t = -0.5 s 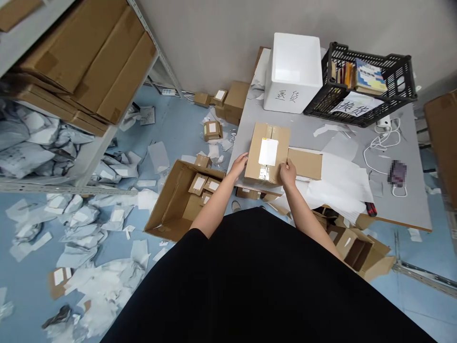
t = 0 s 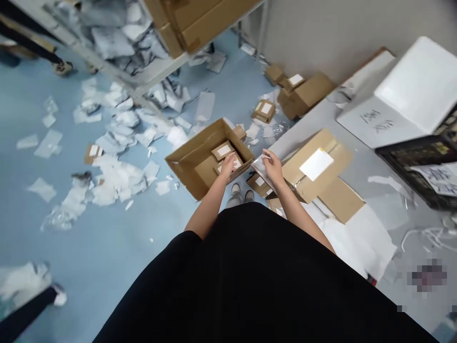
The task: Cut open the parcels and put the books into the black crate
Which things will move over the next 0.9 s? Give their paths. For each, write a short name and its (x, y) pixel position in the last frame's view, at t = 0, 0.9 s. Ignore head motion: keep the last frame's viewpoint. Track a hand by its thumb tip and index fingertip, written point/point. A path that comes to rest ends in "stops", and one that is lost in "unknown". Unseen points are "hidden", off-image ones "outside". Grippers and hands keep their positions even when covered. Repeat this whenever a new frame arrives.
left hand: (234, 156)/(235, 153) (207, 174)/(209, 174)
right hand: (262, 156)/(261, 150) (220, 166)/(220, 167)

